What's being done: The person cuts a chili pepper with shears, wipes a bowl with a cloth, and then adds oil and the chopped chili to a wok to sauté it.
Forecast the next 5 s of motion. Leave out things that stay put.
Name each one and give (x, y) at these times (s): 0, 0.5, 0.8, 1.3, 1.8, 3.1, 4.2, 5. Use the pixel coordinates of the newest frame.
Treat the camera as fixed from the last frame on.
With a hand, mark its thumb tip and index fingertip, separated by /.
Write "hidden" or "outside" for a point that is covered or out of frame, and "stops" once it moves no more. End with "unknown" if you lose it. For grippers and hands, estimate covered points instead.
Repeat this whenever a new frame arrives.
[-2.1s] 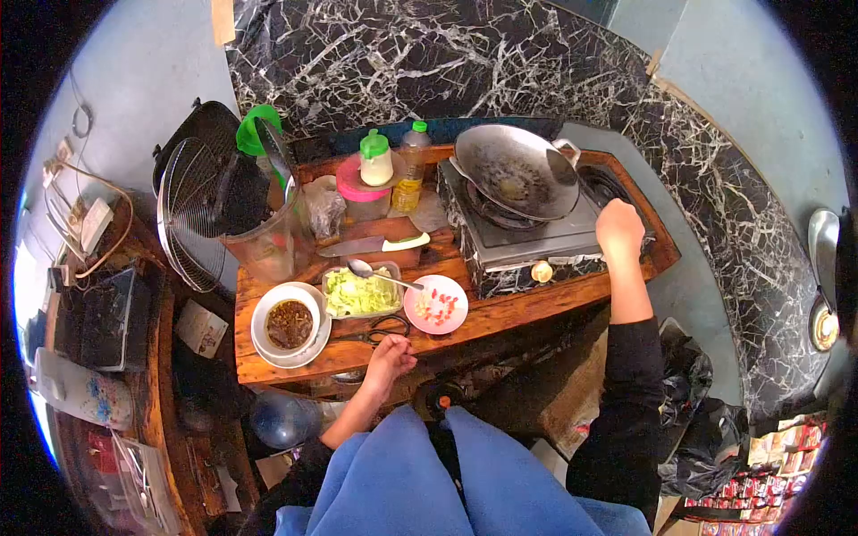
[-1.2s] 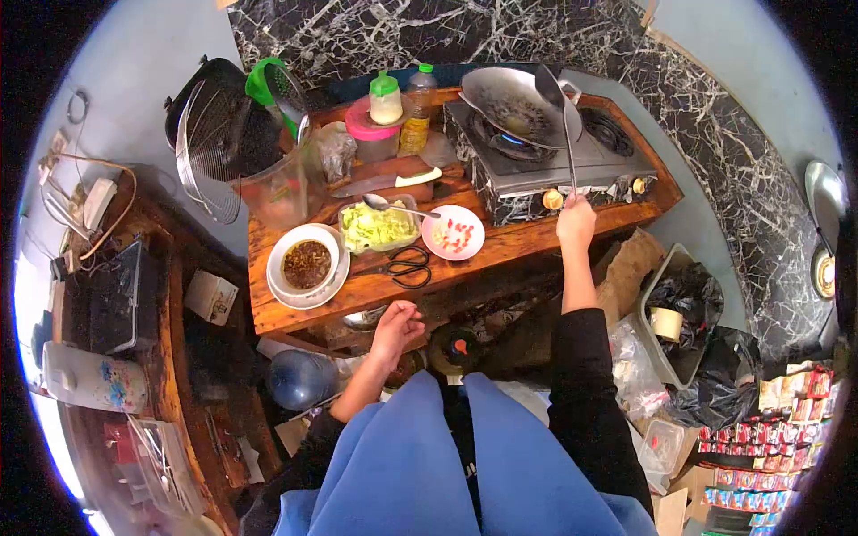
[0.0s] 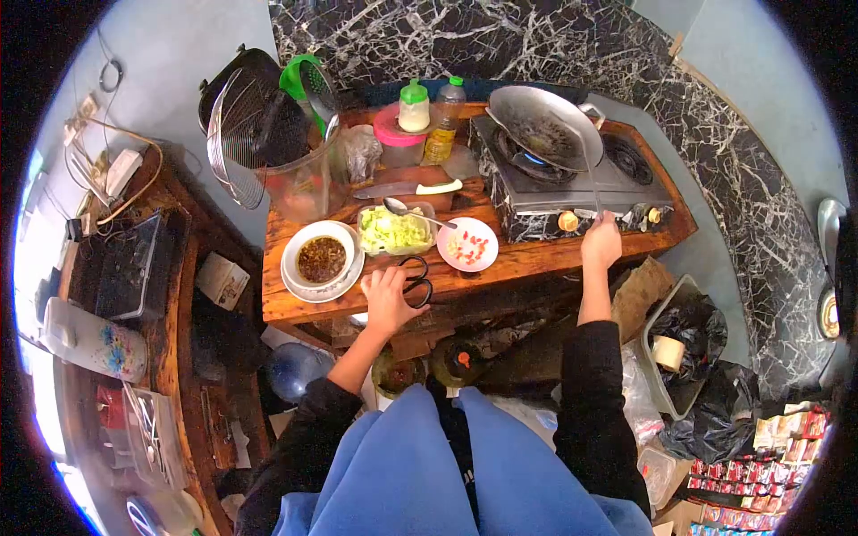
long-handled black spatula: (587, 163) (578, 163) (549, 150) hidden hidden hidden hidden hidden
black-handled scissors: (412, 281) (379, 301) (324, 371) (306, 497) outside hidden hidden hidden
left hand: (424, 307)/(413, 275) (406, 318)/(372, 297) (348, 367)/(313, 362) (322, 482)/(293, 489) outside unknown
right hand: (601, 217)/(602, 220) (591, 187)/(603, 175) (574, 169)/(588, 162) (358, 340)/(352, 316) outside outside outside unknown

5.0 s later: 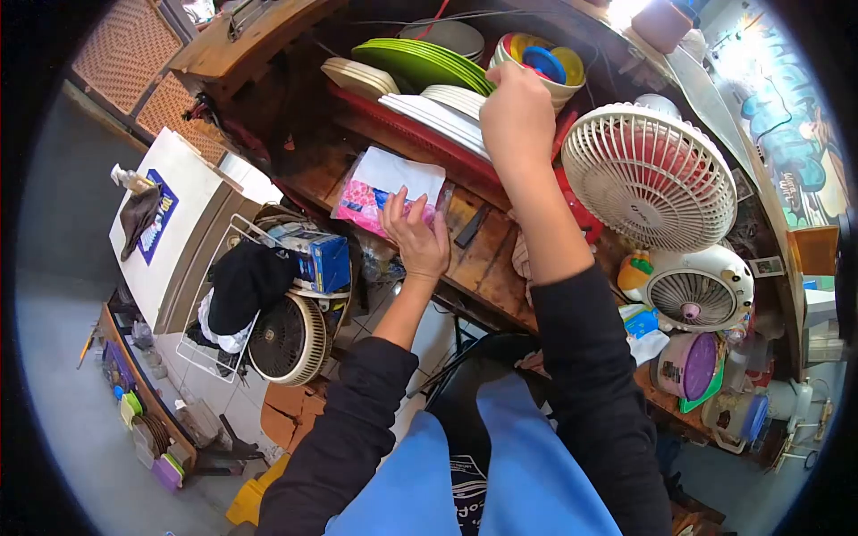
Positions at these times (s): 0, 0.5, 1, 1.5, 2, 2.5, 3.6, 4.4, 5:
empty cream bowl: (556, 94) (512, 73) (514, 66) (504, 52) (476, 57) (409, 236) (484, 83) (567, 396) (602, 411)
bowl of colorful cup lids: (543, 63) (540, 62) (539, 55) (526, 31) (496, 19) (406, 212) (271, 267) (535, 48) (574, 78)
left hand: (437, 213)/(421, 196) (435, 213)/(420, 198) (435, 213)/(423, 198) (434, 214)/(422, 199) (434, 213)/(423, 199) (373, 275)/(391, 224) (251, 317)/(270, 285) (514, 52)/(516, 48) (542, 84)/(529, 77)
right hand: (503, 88)/(496, 75) (528, 80)/(532, 82) (538, 59)/(534, 59) (516, 46)/(518, 36) (499, 70)/(496, 54) (459, 311)/(447, 287) (518, 184)/(499, 171) (597, 447)/(591, 447) (607, 463)/(606, 457)

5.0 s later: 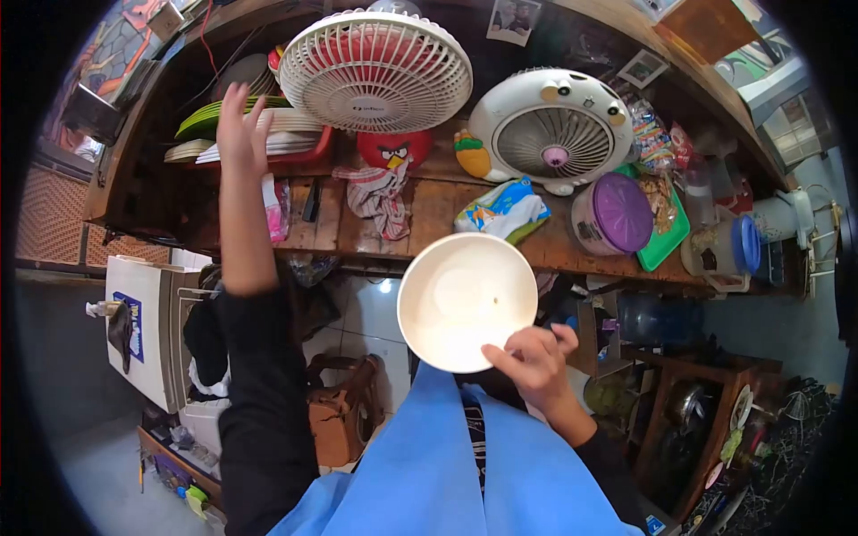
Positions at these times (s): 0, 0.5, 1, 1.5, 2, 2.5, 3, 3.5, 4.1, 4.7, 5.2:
empty cream bowl: (466, 301) (434, 323) (518, 361) (638, 421) (678, 496) (675, 500) (689, 490) (681, 493) (682, 474) (685, 373) (682, 344)
white tissue: (520, 214) (510, 221) (510, 347) (626, 427) (697, 500) (683, 501) (682, 485) (691, 489) (685, 464) (666, 393) (699, 336)
left hand: (245, 90)/(252, 86) (405, 344)/(401, 302) (502, 363)/(491, 322) (632, 404)/(634, 382) (687, 483)/(690, 471) (687, 485)/(682, 481) (700, 479)/(698, 469) (696, 479)/(695, 472) (692, 457)/(691, 451) (685, 355)/(682, 348) (680, 333)/(675, 321)
right hand: (510, 356)/(494, 350) (537, 215)/(530, 201) (524, 343)/(526, 334) (600, 438)/(623, 416) (677, 508)/(689, 501) (672, 500)/(680, 493) (673, 486)/(677, 482) (675, 491)/(691, 485) (683, 474)/(690, 458) (668, 396)/(672, 387) (696, 348)/(697, 342)

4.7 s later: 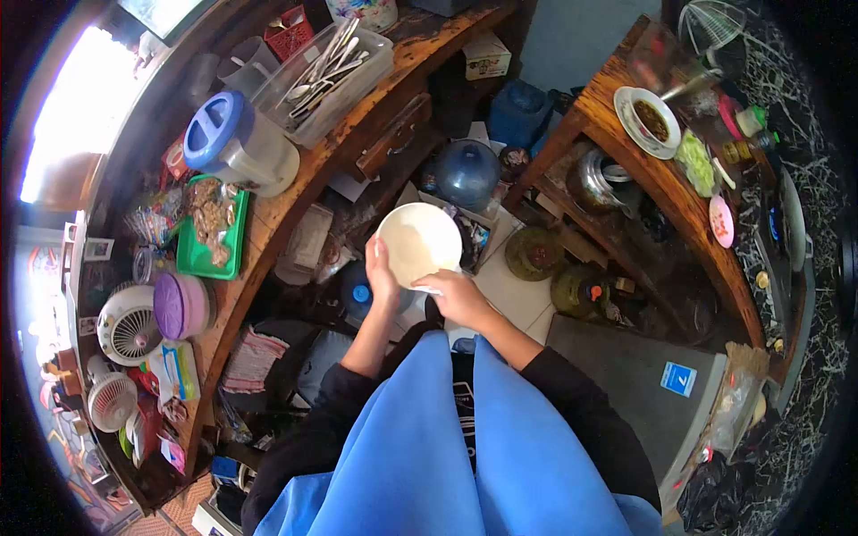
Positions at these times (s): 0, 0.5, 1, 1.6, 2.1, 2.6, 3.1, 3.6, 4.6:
empty cream bowl: (418, 245) (389, 221) (383, 192) (432, 22) (425, 20) stops
white tissue: (429, 288) (402, 186) (394, 216) (490, 69) (415, 44) (397, 49) stops
left hand: (382, 240)/(385, 229) (370, 218)/(365, 210) (349, 187)/(356, 188) (427, 32)/(411, 32) (393, 30)/(397, 31) (339, 108)/(348, 100) (547, 142)/(552, 138) (686, 226)/(683, 223) (657, 200)/(655, 194)
right hand: (429, 293)/(422, 279) (397, 206)/(404, 191) (388, 242)/(385, 221) (480, 67)/(488, 60) (420, 49)/(420, 45) (413, 52)/(422, 46) (643, 278)/(647, 267) (761, 284)/(763, 288) (762, 277)/(763, 284)

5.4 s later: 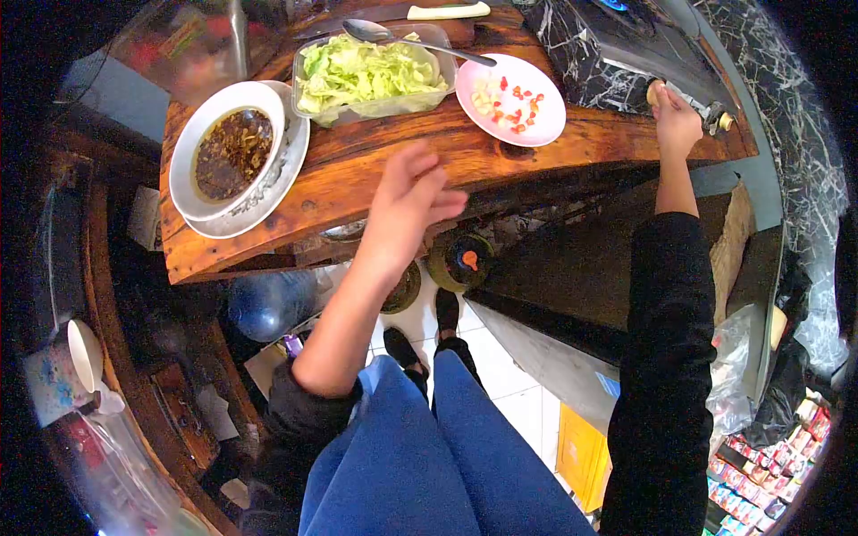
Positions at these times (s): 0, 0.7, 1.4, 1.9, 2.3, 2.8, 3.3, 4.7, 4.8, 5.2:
long-handled black spatula: (722, 37) (722, 37) (722, 37) (722, 37) (722, 37) outside hidden hidden hidden hidden
small pink bowl: (511, 99) (511, 99) (526, 111) (538, 135) (463, 162) outside hidden hidden hidden hidden
left hand: (437, 168)/(423, 145) (492, 120)/(464, 100) (507, 134)/(480, 107) (512, 158)/(491, 130) (412, 236)/(380, 179) outside unknown
right hand: (656, 85)/(663, 93) (656, 82)/(662, 92) (656, 81)/(661, 92) (654, 83)/(661, 97) (733, 78)/(751, 86) (762, 50)/(751, 34) unknown

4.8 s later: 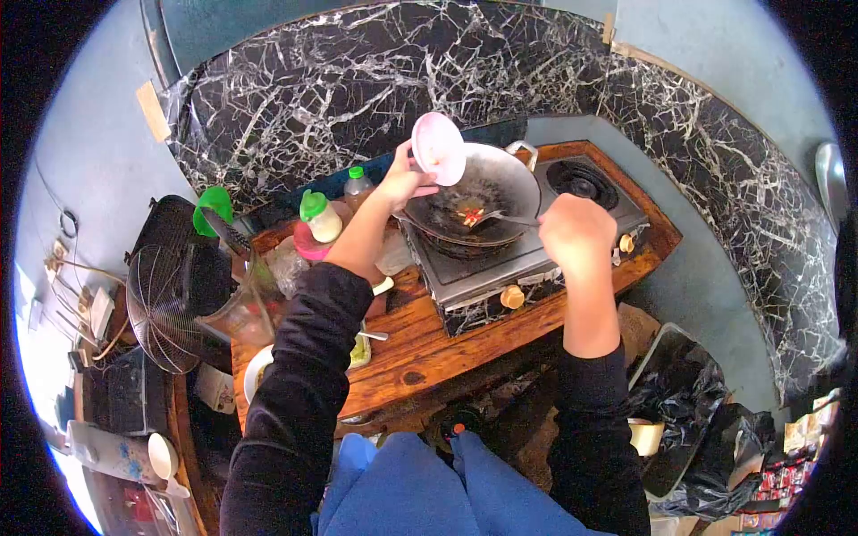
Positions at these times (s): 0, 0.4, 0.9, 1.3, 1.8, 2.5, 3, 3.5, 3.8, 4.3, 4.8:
long-handled black spatula: (513, 220) (513, 164) (519, 165) (513, 166) (498, 160) (516, 213) (483, 215) (459, 225) (474, 219) (475, 237) (481, 225)
small pink bowl: (438, 149) (440, 160) (450, 148) (446, 148) (445, 145) (426, 139) (377, 248) (349, 359) (345, 377) (348, 388) (349, 385)
left hand: (436, 178)/(419, 142) (444, 181)/(427, 147) (450, 175)/(437, 133) (446, 173)/(431, 135) (443, 167)/(429, 131) (436, 170)/(417, 129) (378, 277)/(358, 251) (342, 394)/(334, 359) (338, 413)/(331, 374) (338, 425)/(334, 384) (341, 423)/(335, 382)
right hand: (554, 217)/(553, 226) (570, 206)/(568, 208) (560, 204)/(555, 200) (547, 208)/(544, 207) (538, 208)/(535, 199) (550, 232)/(550, 235) (508, 229)/(510, 232) (497, 245)/(501, 248) (508, 232)/(515, 232) (516, 250)/(521, 253) (512, 237)/(519, 241)

